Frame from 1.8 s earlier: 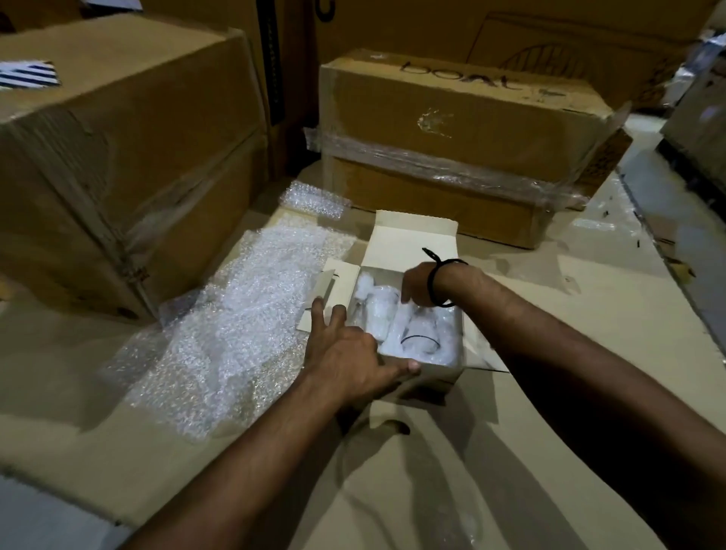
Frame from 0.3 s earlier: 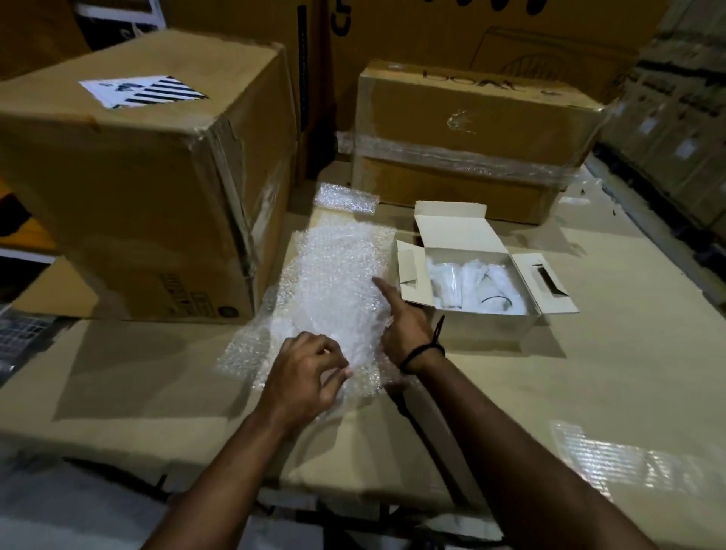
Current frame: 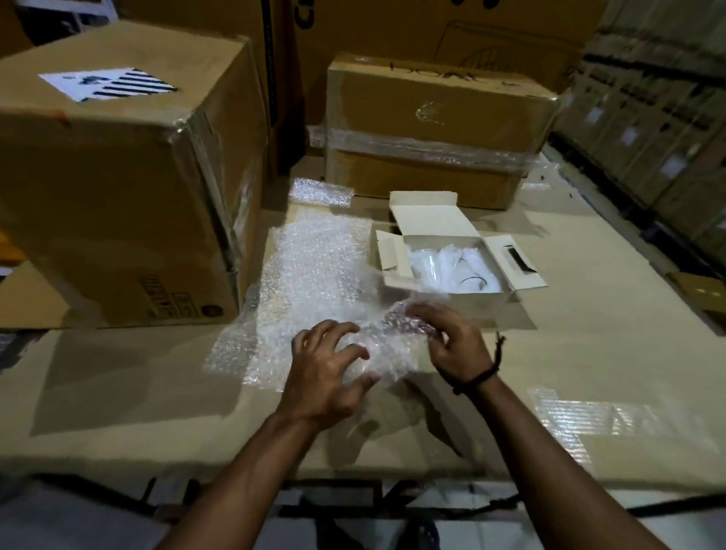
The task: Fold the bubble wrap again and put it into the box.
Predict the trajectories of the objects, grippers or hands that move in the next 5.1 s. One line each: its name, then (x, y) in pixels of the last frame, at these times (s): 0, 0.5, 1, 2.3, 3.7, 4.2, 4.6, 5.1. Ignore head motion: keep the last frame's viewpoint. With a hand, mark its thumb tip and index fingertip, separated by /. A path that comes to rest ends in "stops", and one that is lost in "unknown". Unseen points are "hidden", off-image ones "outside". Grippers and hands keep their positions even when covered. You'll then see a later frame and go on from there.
bubble wrap sheet: (372, 331) (508, 370) (522, 378) (480, 380) (463, 377) (446, 299) (428, 245) (425, 259)
left hand: (376, 373)/(366, 358) (481, 391)/(473, 348) (485, 368)/(462, 331) (452, 371)/(446, 343) (436, 362)/(467, 331) (415, 288)/(434, 277) (398, 227)/(415, 221) (421, 242)/(418, 243)
right hand: (437, 336)/(409, 307) (562, 361)/(564, 348) (581, 351)/(583, 358) (502, 380)/(526, 376) (469, 396)/(490, 366) (463, 345)/(452, 327) (442, 281)/(427, 272) (430, 287)/(407, 280)

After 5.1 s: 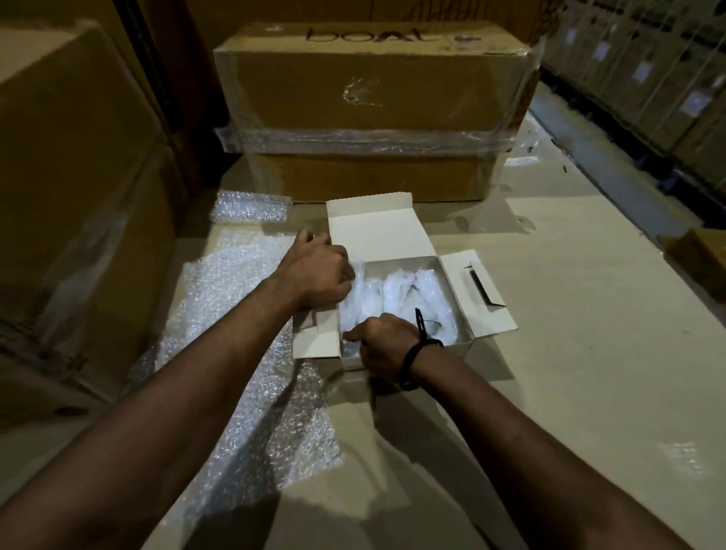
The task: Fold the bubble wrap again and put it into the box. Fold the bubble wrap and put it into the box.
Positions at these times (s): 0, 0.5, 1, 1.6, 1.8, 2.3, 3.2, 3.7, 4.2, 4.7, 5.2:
bubble wrap sheet: (353, 306) (350, 317) (351, 301) (350, 320) (350, 325) (356, 297) (356, 302) (353, 294) (346, 300) stops
left hand: (352, 278)/(354, 274) (349, 289)/(340, 268) (340, 274)/(347, 268) (341, 290)/(336, 284) (340, 295)/(339, 288) (348, 292)/(353, 274) (362, 346)/(345, 309) (381, 346)/(350, 313) (409, 334)/(394, 347) (425, 338)/(391, 359) (355, 350)/(353, 264)
right hand: (363, 340)/(339, 329) (358, 348)/(356, 343) (362, 336)/(341, 332) (369, 357)/(369, 366) (364, 352)/(370, 362) (349, 342)/(349, 331) (409, 289)/(406, 288) (388, 310)/(393, 290) (439, 343)/(437, 307) (439, 339)/(446, 308) (433, 294)/(392, 283)

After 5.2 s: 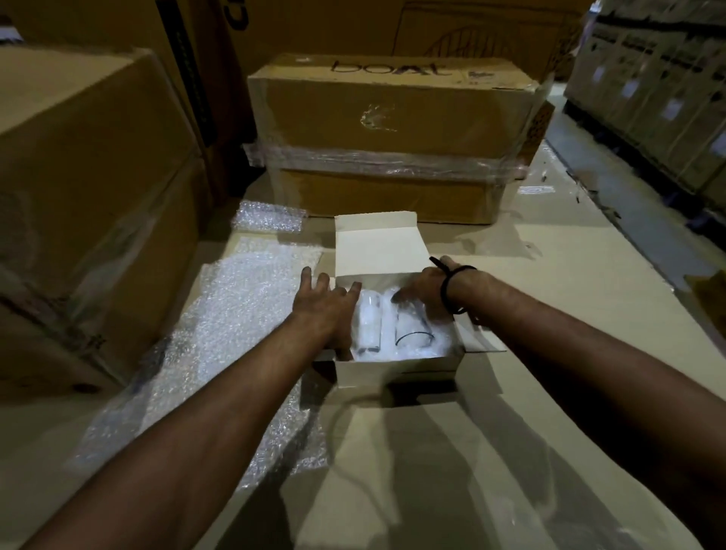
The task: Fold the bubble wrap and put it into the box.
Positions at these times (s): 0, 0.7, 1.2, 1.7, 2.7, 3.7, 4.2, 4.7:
bubble wrap sheet: (252, 323) (252, 323) (217, 384) (236, 436) (381, 460) (462, 458) (495, 482) (480, 466)
left hand: (351, 357)/(357, 275) (219, 381)/(212, 361) (192, 394)/(198, 376) (184, 357)/(207, 381) (272, 465)/(264, 431) (408, 477)/(361, 418) (453, 508)/(435, 465) (438, 434)/(402, 411)
right hand: (432, 310)/(394, 296) (292, 403)/(287, 396) (248, 440)/(245, 434) (322, 504)/(296, 518) (433, 470)/(438, 408) (456, 386)/(456, 364) (580, 465)/(595, 444) (515, 469)/(526, 418)

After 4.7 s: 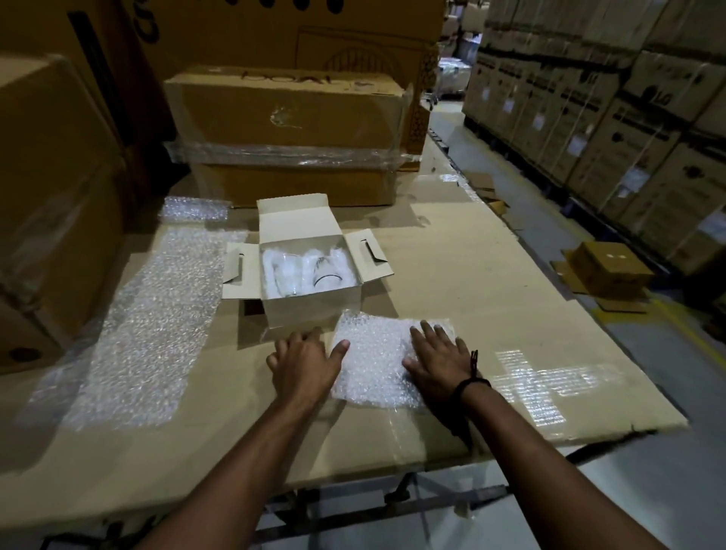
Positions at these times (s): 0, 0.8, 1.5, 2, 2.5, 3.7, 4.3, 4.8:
bubble wrap sheet: (380, 361) (304, 346) (305, 266) (308, 271) (312, 280) stops
left hand: (345, 340)/(321, 335) (236, 307)/(226, 293) (249, 266)/(239, 241) (257, 249)/(260, 232) (269, 260)/(274, 256) (280, 252)/(283, 257) (284, 287)/(282, 245) (293, 297)/(275, 244)
right hand: (405, 359)/(413, 326) (356, 335)/(357, 332) (360, 233)/(346, 227) (340, 236)/(337, 229) (334, 249)/(331, 249) (345, 254)/(340, 255) (347, 280)/(346, 268) (348, 292)/(348, 268)

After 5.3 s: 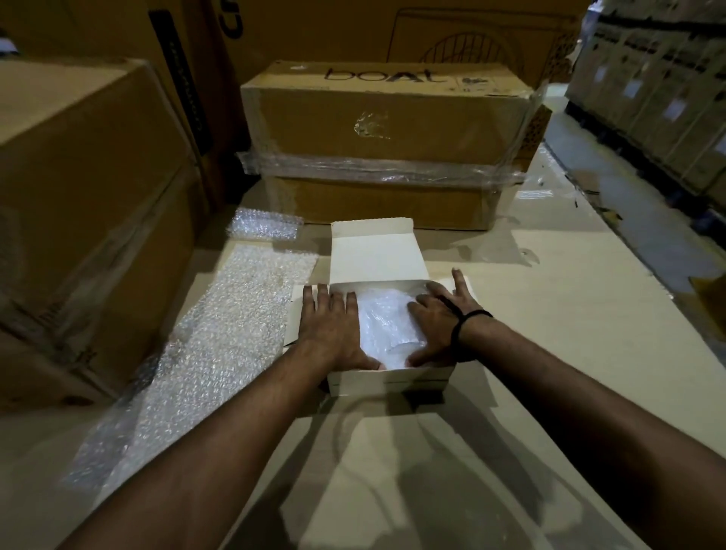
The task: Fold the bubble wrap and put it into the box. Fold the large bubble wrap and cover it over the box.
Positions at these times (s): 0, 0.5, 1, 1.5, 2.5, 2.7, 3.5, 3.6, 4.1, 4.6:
large bubble wrap sheet: (227, 340) (227, 340) (227, 340) (227, 340) (227, 340) (227, 340) (227, 340) (227, 340) (227, 340) (213, 347)
left hand: (386, 362)/(351, 286) (352, 364)/(346, 290) (374, 362)/(379, 328) (350, 359)/(346, 330) (354, 361)/(345, 281) (354, 365)/(348, 286) (349, 361)/(345, 284) (350, 358)/(341, 284) (350, 339)/(343, 327) (270, 358)/(277, 337)
right hand: (402, 361)/(408, 301) (433, 360)/(426, 322) (414, 365)/(383, 312) (439, 359)/(420, 310) (436, 362)/(406, 291) (436, 361)/(408, 304) (435, 352)/(409, 291) (430, 354)/(412, 284) (426, 340)/(396, 309) (384, 343)/(365, 325)

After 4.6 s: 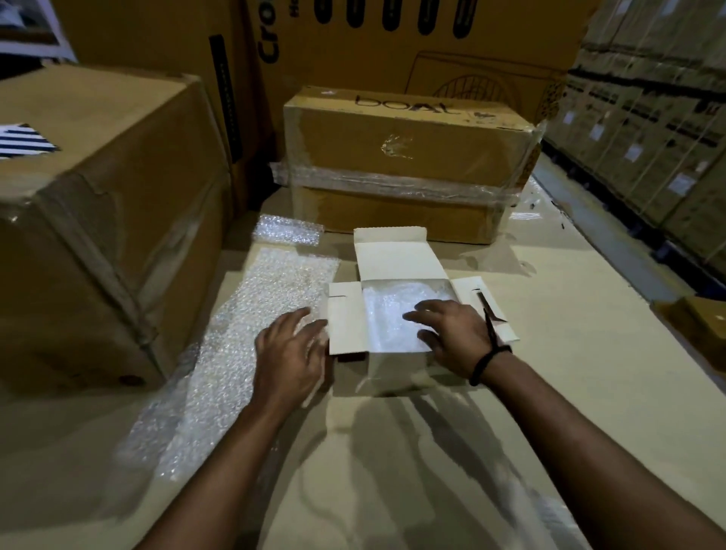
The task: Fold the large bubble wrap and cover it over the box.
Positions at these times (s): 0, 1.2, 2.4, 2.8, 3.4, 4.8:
large bubble wrap sheet: (244, 340) (329, 425) (479, 462) (469, 458) (445, 464) (362, 454)
left hand: (321, 341)/(323, 324) (303, 400)/(308, 377) (445, 473)/(402, 416) (420, 468)/(384, 421) (372, 470)/(352, 433) (312, 464)/(317, 425)
right hand: (422, 330)/(404, 314) (436, 412)/(411, 421) (581, 421)/(612, 395) (578, 432)/(596, 422) (550, 390)/(572, 387) (409, 433)/(447, 406)

